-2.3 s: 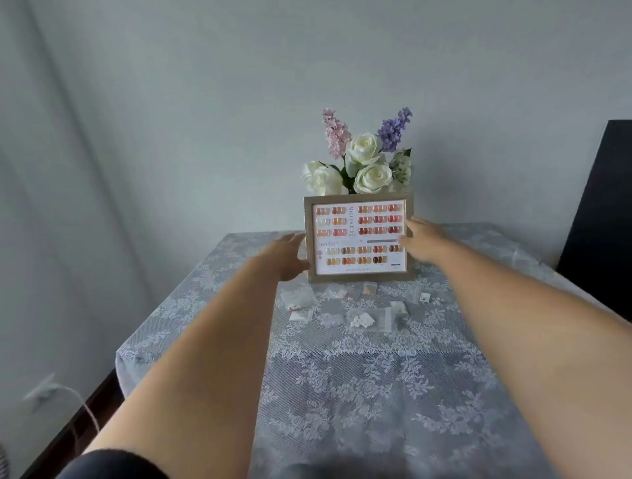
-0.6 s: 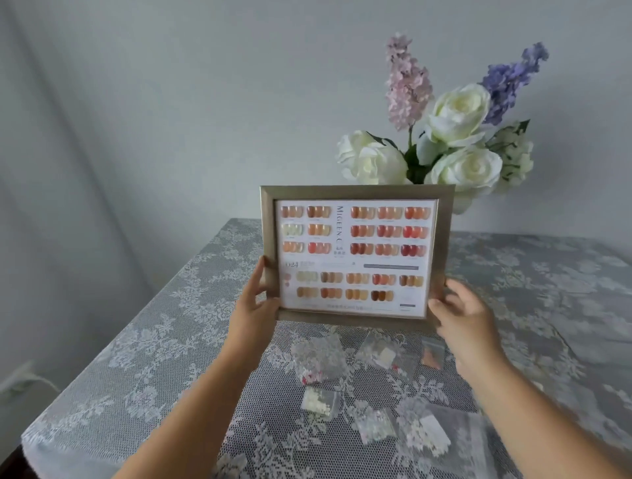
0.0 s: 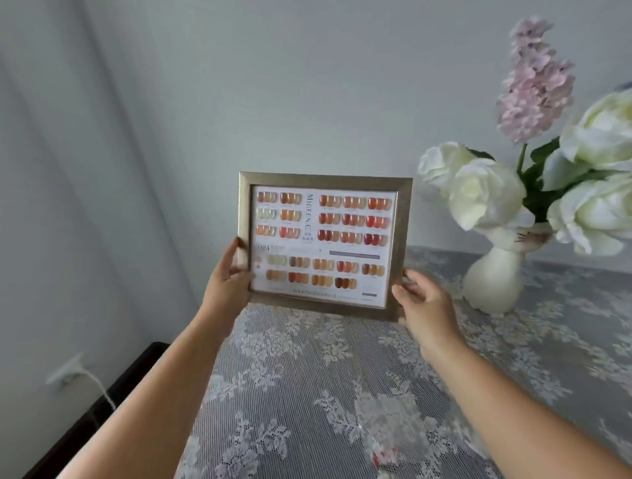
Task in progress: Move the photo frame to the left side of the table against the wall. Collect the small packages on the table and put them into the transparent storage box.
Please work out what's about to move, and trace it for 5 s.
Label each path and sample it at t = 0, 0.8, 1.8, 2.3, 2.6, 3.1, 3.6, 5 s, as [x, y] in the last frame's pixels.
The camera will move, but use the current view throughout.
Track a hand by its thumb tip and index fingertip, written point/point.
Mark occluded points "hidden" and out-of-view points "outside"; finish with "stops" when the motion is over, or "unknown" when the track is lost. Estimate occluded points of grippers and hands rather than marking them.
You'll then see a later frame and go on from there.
gold photo frame with nail color chart: [323, 245] [330, 210] [344, 213] stops
clear packet with small white label: [471, 439] [471, 439] [471, 439] [471, 439] [471, 439] [471, 439] [471, 426] outside
left hand: [249, 276]/[237, 238] [283, 229]/[282, 220] [296, 230]/[292, 219] [295, 244]/[291, 228] [297, 250]/[273, 223] [355, 325]/[359, 296] [406, 471]/[392, 399] outside
right hand: [396, 287]/[404, 268] [385, 237]/[391, 224] [393, 243]/[401, 231] [398, 249]/[405, 238] [398, 257]/[401, 246] [450, 298]/[442, 292] [481, 448]/[465, 384] outside

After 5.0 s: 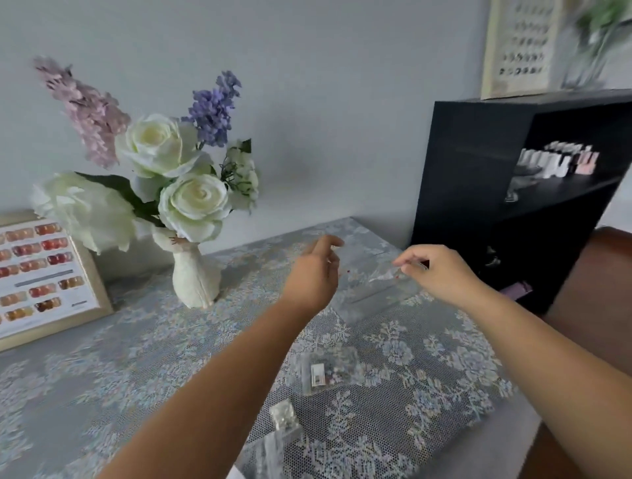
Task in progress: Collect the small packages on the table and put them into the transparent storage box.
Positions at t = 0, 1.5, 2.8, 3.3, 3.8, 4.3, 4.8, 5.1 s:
clear bead packet with printed label: [331, 370] [317, 370] [365, 261] hidden hidden hidden hidden hidden
large clear zip bag with white card: [260, 458] [251, 471] [327, 271] hidden hidden hidden hidden hidden
left hand: [330, 260]/[341, 244] outside/[211, 435] [332, 261]/[325, 260] [342, 275]/[348, 270] [269, 319]/[274, 312] outside/[139, 443] outside outside
right hand: [401, 266]/[392, 268] [317, 391]/[298, 364] [380, 262]/[374, 271] [397, 244]/[381, 247] [361, 271]/[349, 273] [282, 399]/[275, 384] [272, 434]/[283, 389] [271, 441]/[278, 421]

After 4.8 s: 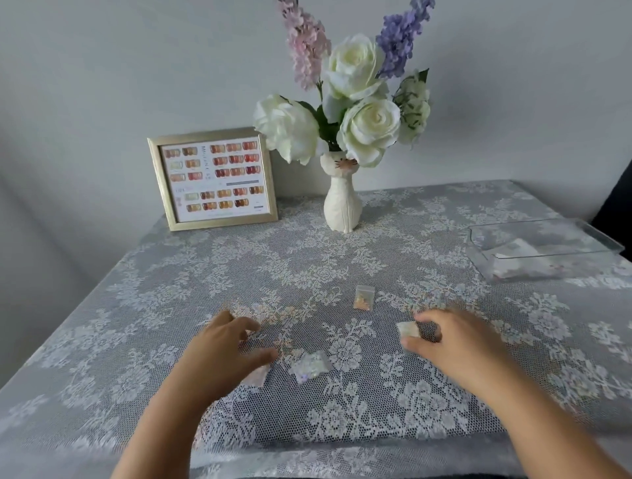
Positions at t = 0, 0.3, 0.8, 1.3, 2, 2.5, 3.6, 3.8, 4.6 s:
small packet of orange pieces: [364, 297] [364, 297] [364, 297] [364, 297] [364, 297] [364, 297] [357, 304] [363, 305] [575, 217]
small packet of cream pieces: [409, 333] [400, 329] [429, 311] [570, 226] hidden hidden hidden hidden hidden
small packet of iridescent pieces: [310, 366] [310, 366] [310, 366] [310, 366] [310, 366] [310, 366] [328, 338] [342, 290] hidden
left hand: [283, 352]/[264, 323] [274, 367]/[261, 357] [361, 304]/[355, 300] [507, 227]/[521, 229] [516, 224]/[518, 209] [386, 306]/[389, 287] [339, 349]/[328, 347] [348, 293]/[346, 300] [512, 221]/[518, 227]
right hand: [398, 340]/[410, 313] [395, 346]/[403, 333] [430, 319]/[431, 323] [583, 227]/[577, 220] [582, 228]/[559, 227] [458, 259]/[445, 253] [358, 301]/[348, 279] [368, 299]/[356, 278] [597, 203]/[577, 190]

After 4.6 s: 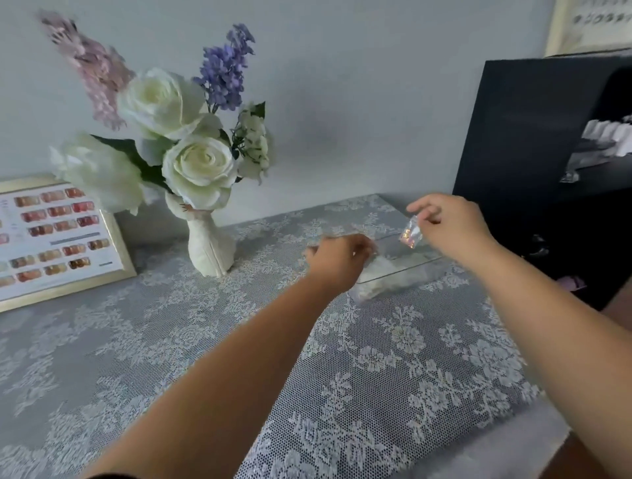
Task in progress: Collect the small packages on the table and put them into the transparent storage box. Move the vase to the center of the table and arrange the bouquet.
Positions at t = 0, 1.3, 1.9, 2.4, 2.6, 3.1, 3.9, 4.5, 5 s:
white vase with flower bouquet: [184, 168] [184, 168] [184, 168] [199, 172] [194, 170] [195, 166] [184, 164] [177, 158] [181, 158]
left hand: [365, 244]/[372, 247] [371, 273]/[344, 235] [197, 258]/[191, 251] [211, 252]/[189, 227] [202, 249]/[186, 222] [194, 238]/[185, 211] [134, 175]/[118, 167] [126, 119]/[76, 78] [129, 112]/[82, 79]
right hand: [423, 220]/[406, 211] [445, 243]/[442, 236] [289, 237]/[280, 222] [223, 249]/[224, 227] [219, 243]/[220, 225] [211, 230]/[214, 218] [225, 169]/[251, 150] [197, 124]/[216, 111] [201, 117]/[216, 103]

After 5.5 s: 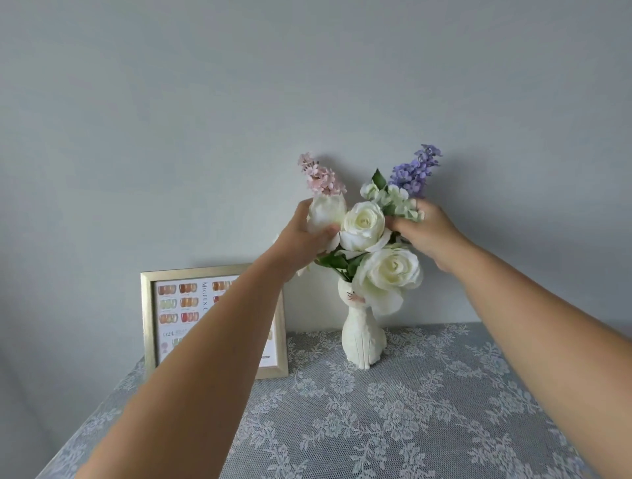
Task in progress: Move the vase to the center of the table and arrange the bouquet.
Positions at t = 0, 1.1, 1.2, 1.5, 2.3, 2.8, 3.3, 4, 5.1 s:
left hand: [337, 226]/[320, 203] [348, 271]/[346, 228] [348, 273]/[343, 223] [297, 239]/[283, 223] [311, 256]/[317, 238] [312, 241]/[308, 226] [314, 248]/[321, 231] [345, 251]/[336, 225] [374, 250]/[371, 226]
right hand: [380, 221]/[382, 211] [394, 237]/[394, 241] [392, 235]/[386, 232] [368, 266]/[351, 210] [350, 256]/[338, 233] [372, 244]/[375, 196] [378, 273]/[381, 245] [365, 282]/[363, 256] [382, 209]/[377, 195]

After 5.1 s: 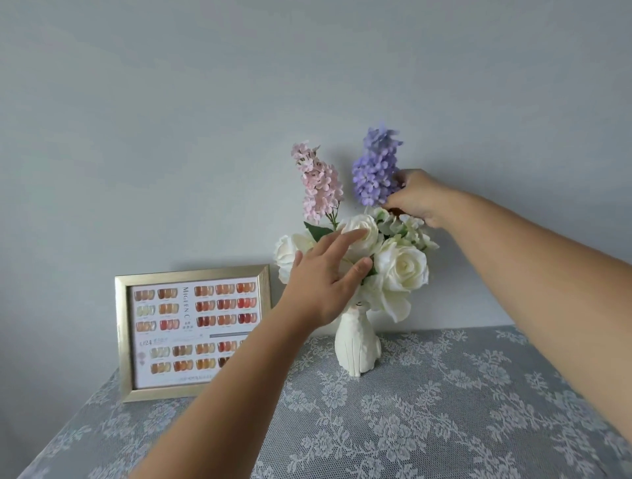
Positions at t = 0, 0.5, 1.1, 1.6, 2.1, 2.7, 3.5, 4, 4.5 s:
left hand: [368, 256]/[366, 228] [367, 259]/[366, 231] [362, 270]/[358, 234] [357, 253]/[361, 232] [337, 215]/[328, 227] [320, 232]/[322, 236] [310, 233]/[298, 218] [326, 246]/[312, 234] [311, 253]/[303, 230]
right hand: [377, 209]/[372, 195] [362, 189]/[362, 189] [371, 199]/[379, 207] [369, 205]/[369, 209] [370, 206]/[372, 208] [373, 207]/[375, 209] [420, 222]/[431, 202] [395, 252]/[392, 247] [410, 237]/[415, 226]

